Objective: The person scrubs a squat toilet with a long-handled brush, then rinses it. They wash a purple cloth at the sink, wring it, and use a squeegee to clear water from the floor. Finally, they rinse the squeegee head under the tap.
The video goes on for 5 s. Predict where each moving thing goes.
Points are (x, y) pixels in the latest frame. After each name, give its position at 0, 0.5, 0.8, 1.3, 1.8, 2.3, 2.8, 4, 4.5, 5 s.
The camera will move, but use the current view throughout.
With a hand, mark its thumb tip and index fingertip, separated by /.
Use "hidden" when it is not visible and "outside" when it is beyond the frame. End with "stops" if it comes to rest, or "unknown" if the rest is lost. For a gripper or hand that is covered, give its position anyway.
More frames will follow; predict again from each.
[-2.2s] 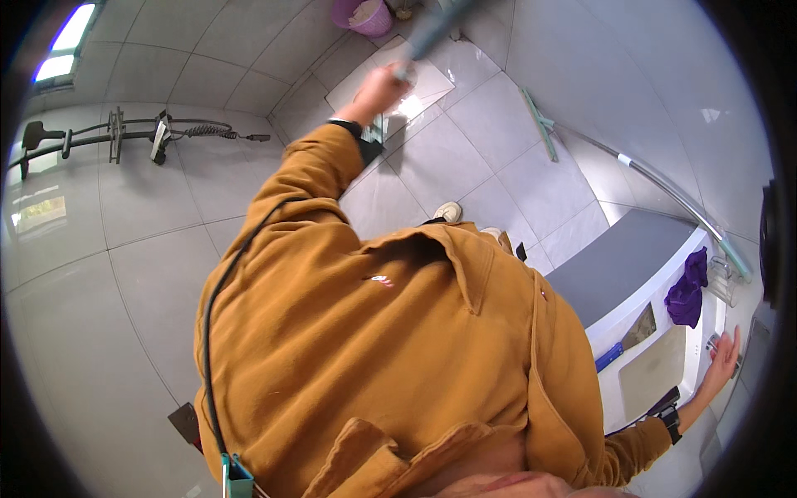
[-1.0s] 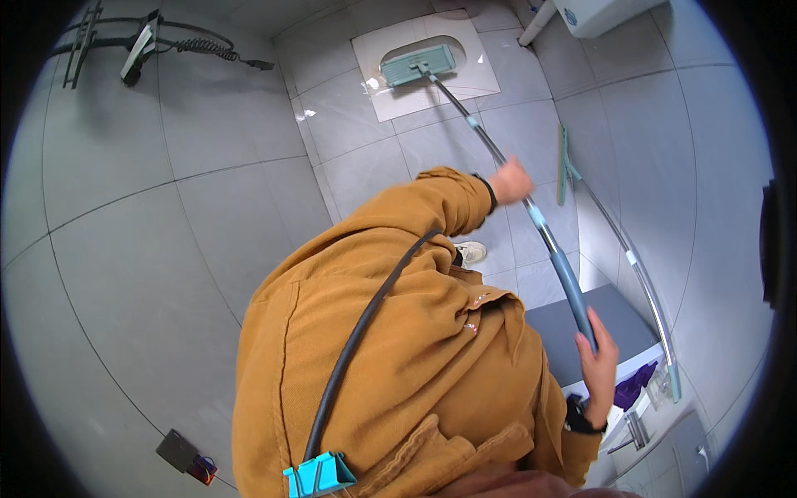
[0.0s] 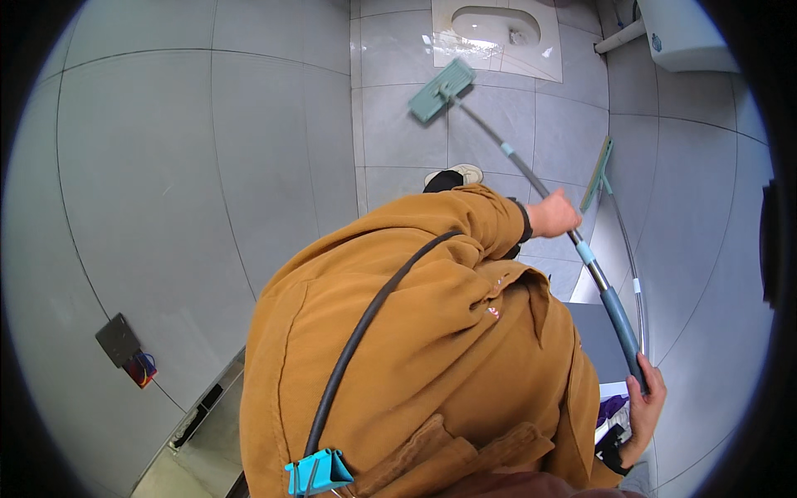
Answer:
teal flat mop with long handle: (533, 181) (528, 162) (544, 94) outside outside outside outside hidden (630, 492) outside
left hand: (560, 222)/(559, 221) (556, 171)/(555, 171) (572, 117)/(570, 115) (557, 28)/(556, 25) outside outside (618, 31)/(626, 23) unknown
right hand: (631, 378)/(641, 350) (674, 305)/(671, 278) (698, 266)/(700, 232) unknown

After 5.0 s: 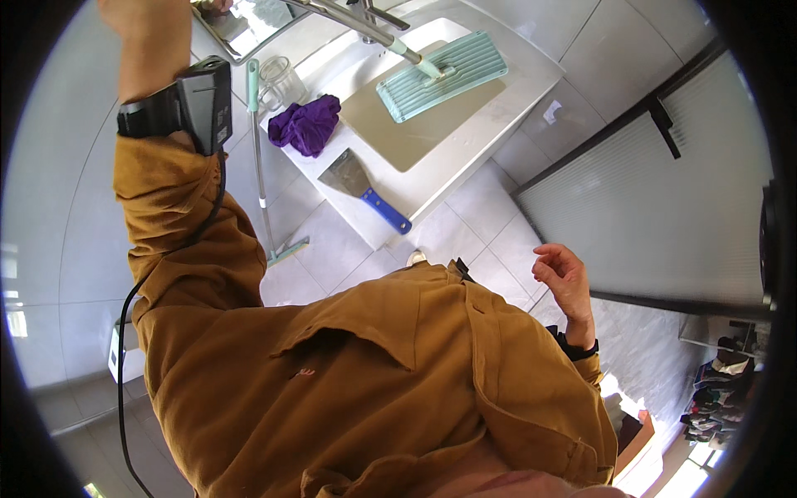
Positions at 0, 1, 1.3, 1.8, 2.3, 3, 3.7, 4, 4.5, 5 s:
teal flat mop with long handle: (326, 10) outside outside (222, 147) (228, 232) (329, 216) (313, 221) (302, 197) (299, 155) (311, 154)
right hand: (534, 267)/(535, 253) (556, 119)/(549, 113) (519, 95)/(510, 88) (466, 67)/(465, 67) (470, 54)/(467, 49) (493, 80)/(478, 74) (482, 117)/(463, 112) (487, 119)/(468, 113) (482, 130)/(463, 118) (449, 79)/(444, 70)

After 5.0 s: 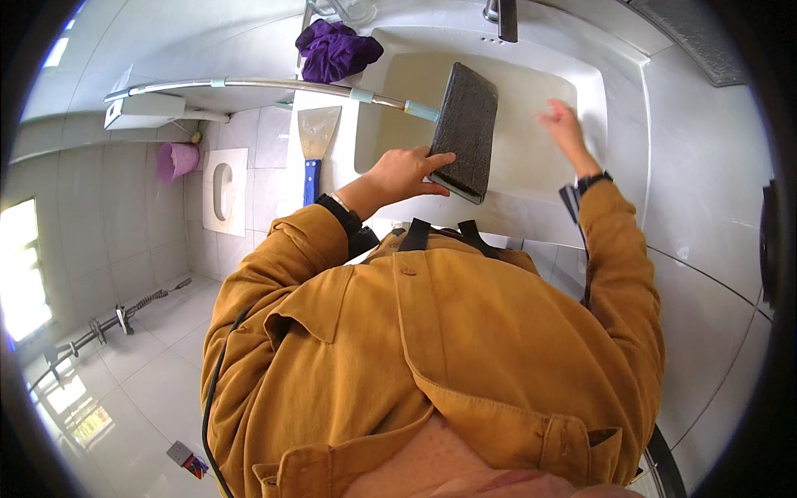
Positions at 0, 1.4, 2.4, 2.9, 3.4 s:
teal flat mop with long handle: (286, 85) (270, 87) (273, 86) (271, 93) (280, 100)
left hand: (442, 193)/(450, 158) (439, 172)/(451, 155) (440, 181)/(451, 147) (447, 182)/(458, 144) (461, 183)/(478, 138)
right hand: (536, 115)/(546, 103) (471, 84)/(470, 81) (480, 151)/(463, 130) (525, 101)/(528, 97) (500, 158)/(498, 159)

